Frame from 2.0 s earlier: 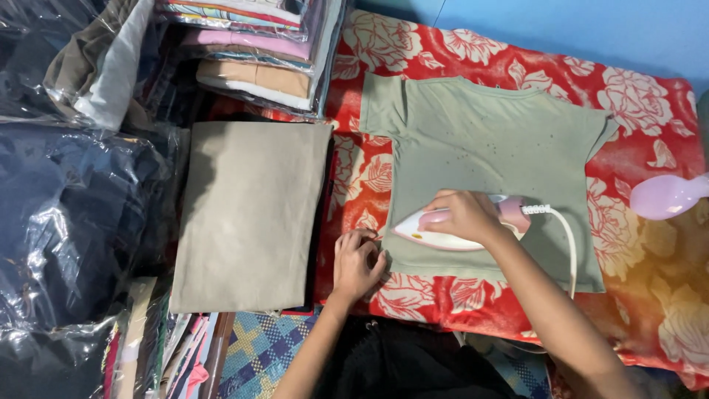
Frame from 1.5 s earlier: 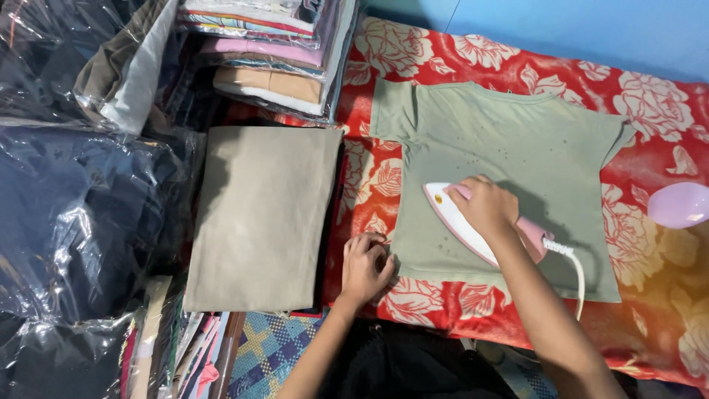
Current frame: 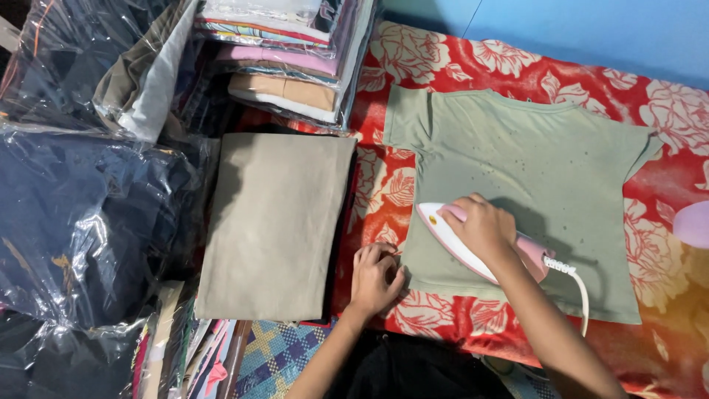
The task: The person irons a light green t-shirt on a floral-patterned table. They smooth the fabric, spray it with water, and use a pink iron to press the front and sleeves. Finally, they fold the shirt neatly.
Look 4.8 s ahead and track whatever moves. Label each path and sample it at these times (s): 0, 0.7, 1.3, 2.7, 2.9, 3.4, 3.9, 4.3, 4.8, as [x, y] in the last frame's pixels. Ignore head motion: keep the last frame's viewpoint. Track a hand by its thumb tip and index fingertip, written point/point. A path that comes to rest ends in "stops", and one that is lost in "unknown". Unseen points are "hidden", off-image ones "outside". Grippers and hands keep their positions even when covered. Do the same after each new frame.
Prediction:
pink and white iron: [485, 243] [490, 240] [488, 246] [525, 288] [511, 286] [475, 271] [487, 271] [498, 261] [480, 247]
left hand: [403, 270]/[393, 274] [404, 270]/[393, 275] [404, 272]/[394, 276] [404, 271]/[395, 272] [401, 276]/[393, 273] [398, 279]/[392, 264] [386, 269]/[390, 261] [410, 281]/[394, 282] [406, 281]/[395, 283]
right hand: [441, 219]/[452, 211] [449, 213]/[461, 207] [445, 228]/[452, 219] [480, 273]/[483, 262] [471, 273]/[464, 272] [428, 260]/[430, 253] [440, 261]/[437, 258] [456, 235]/[455, 234] [439, 224]/[442, 221]

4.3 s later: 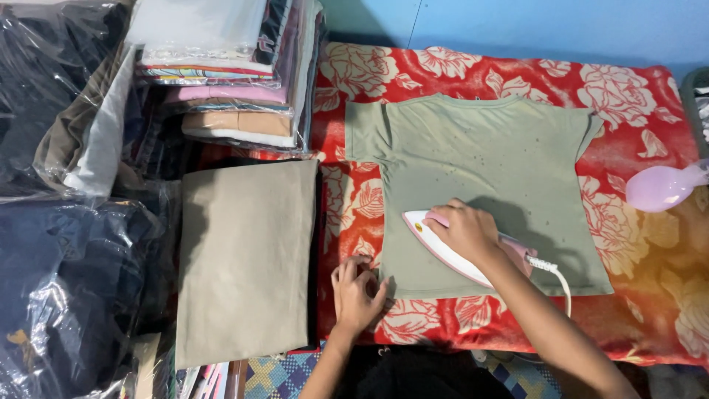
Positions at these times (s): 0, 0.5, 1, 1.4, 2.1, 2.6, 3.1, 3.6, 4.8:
pink and white iron: [468, 247] [449, 236] [452, 241] [475, 255] [503, 268] [510, 266] [585, 262] [556, 248] [510, 222]
left hand: [389, 282]/[374, 286] [385, 282]/[375, 287] [380, 281]/[375, 284] [380, 281]/[373, 285] [392, 257]/[387, 237] [394, 254]/[391, 233] [448, 259]/[429, 224] [450, 258]/[429, 223] [434, 247]/[407, 214]
right hand: [425, 230]/[424, 228] [407, 222]/[409, 218] [411, 228]/[412, 227] [434, 250]/[433, 243] [461, 258]/[461, 247] [470, 249]/[471, 240] [546, 241]/[549, 231] [517, 231]/[516, 222] [469, 209]/[467, 203]

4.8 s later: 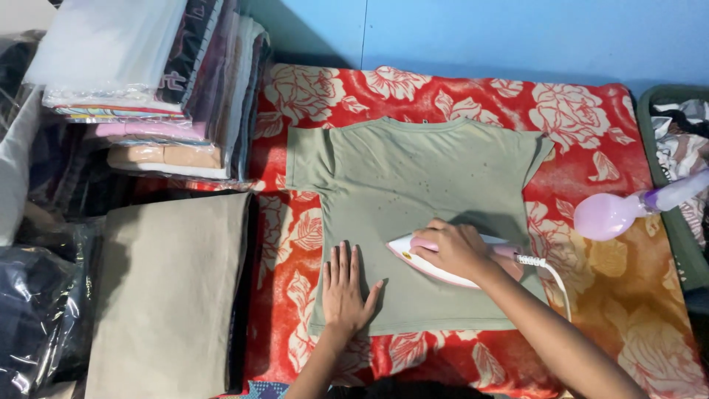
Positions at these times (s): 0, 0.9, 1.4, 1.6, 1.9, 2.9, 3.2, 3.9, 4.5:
pink and white iron: [458, 257] [438, 249] [457, 248] [455, 273] [465, 264] [476, 297] [445, 269] [502, 284] [545, 308]
left hand: [381, 281]/[354, 246] [384, 281]/[349, 248] [379, 280]/[348, 248] [375, 277]/[348, 248] [372, 277]/[348, 249] [369, 277]/[346, 250] [354, 281]/[340, 252] [347, 279]/[332, 253] [411, 286]/[392, 251]
right hand: [416, 242]/[416, 234] [400, 235]/[394, 228] [418, 232]/[415, 221] [419, 278]/[410, 266] [428, 244]/[424, 234] [435, 293]/[428, 279] [404, 258]/[398, 250] [467, 269]/[462, 251] [511, 295]/[502, 273]

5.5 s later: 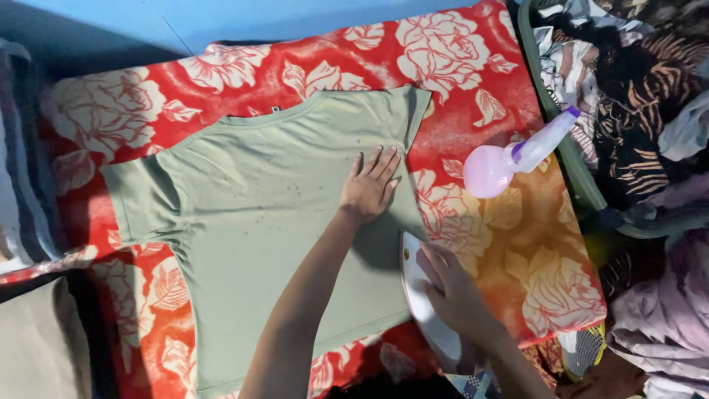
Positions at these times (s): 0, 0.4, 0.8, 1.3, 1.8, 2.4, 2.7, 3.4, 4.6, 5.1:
pink and white iron: [441, 301] [415, 240] [429, 234] [423, 211] [352, 238] [300, 210] [291, 219] [271, 232] [261, 246] [285, 275]
left hand: [396, 183]/[399, 155] [383, 156]/[391, 143] [320, 273]/[298, 242] [317, 285]/[290, 252] [307, 312]/[266, 278] [306, 311]/[256, 282] [304, 310]/[250, 284] [285, 309]/[232, 292] [276, 320]/[232, 297] [260, 341]/[213, 320]
right hand: [423, 283]/[423, 247] [401, 212]/[403, 179] [415, 207]/[419, 173] [404, 184]/[411, 152] [316, 228]/[318, 199] [254, 201]/[259, 189] [249, 221]/[245, 212] [227, 250]/[224, 234] [212, 242]/[214, 236] [238, 283]/[236, 265]

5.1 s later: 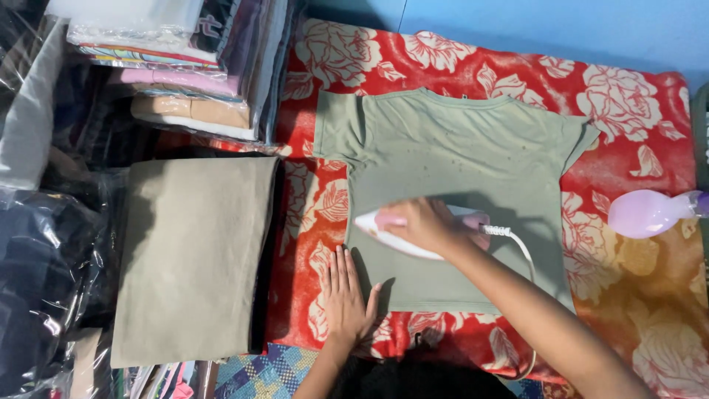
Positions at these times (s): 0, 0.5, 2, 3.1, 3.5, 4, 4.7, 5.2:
pink and white iron: [424, 231] [409, 270] [524, 161] [520, 228] [491, 164] [479, 143] [456, 137] [445, 140]
left hand: [379, 283]/[347, 251] [343, 290]/[325, 257] [423, 258]/[402, 223] [428, 249]/[391, 213] [429, 250]/[391, 212] [429, 251]/[391, 213] [393, 206]/[365, 173] [381, 198]/[358, 168]
right hand: [384, 224]/[381, 212] [370, 255]/[366, 248] [524, 126]/[521, 120] [486, 208]/[504, 205] [452, 156]/[476, 152] [443, 124]/[468, 119] [418, 123]/[438, 117] [405, 119]/[426, 113]

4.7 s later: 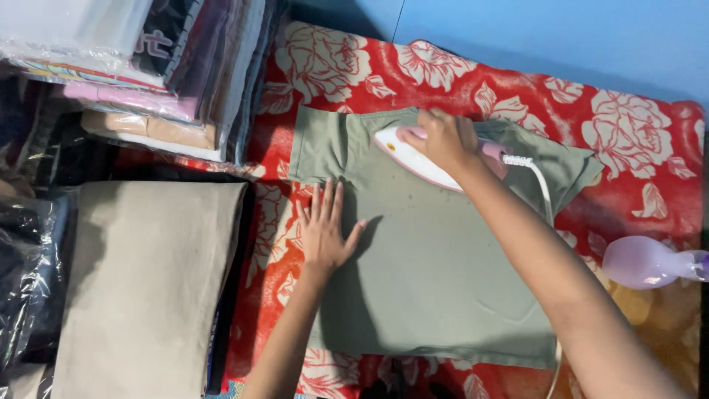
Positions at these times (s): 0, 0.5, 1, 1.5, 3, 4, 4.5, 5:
pink and white iron: [441, 156] [428, 159] [436, 202] [389, 229] [355, 286] [391, 198] [389, 242] [467, 231]
left hand: [366, 225]/[339, 187] [354, 216]/[333, 181] [332, 206]/[334, 181] [321, 207]/[331, 181] [318, 213]/[331, 181] [341, 217]/[329, 181] [336, 211]/[330, 179] [340, 216]/[329, 181]
right hand: [400, 137]/[424, 133] [387, 132]/[410, 127] [406, 163]/[427, 164] [380, 191]/[393, 173] [338, 260]/[341, 227] [381, 157]/[382, 138] [375, 212]/[373, 188] [440, 197]/[450, 197]

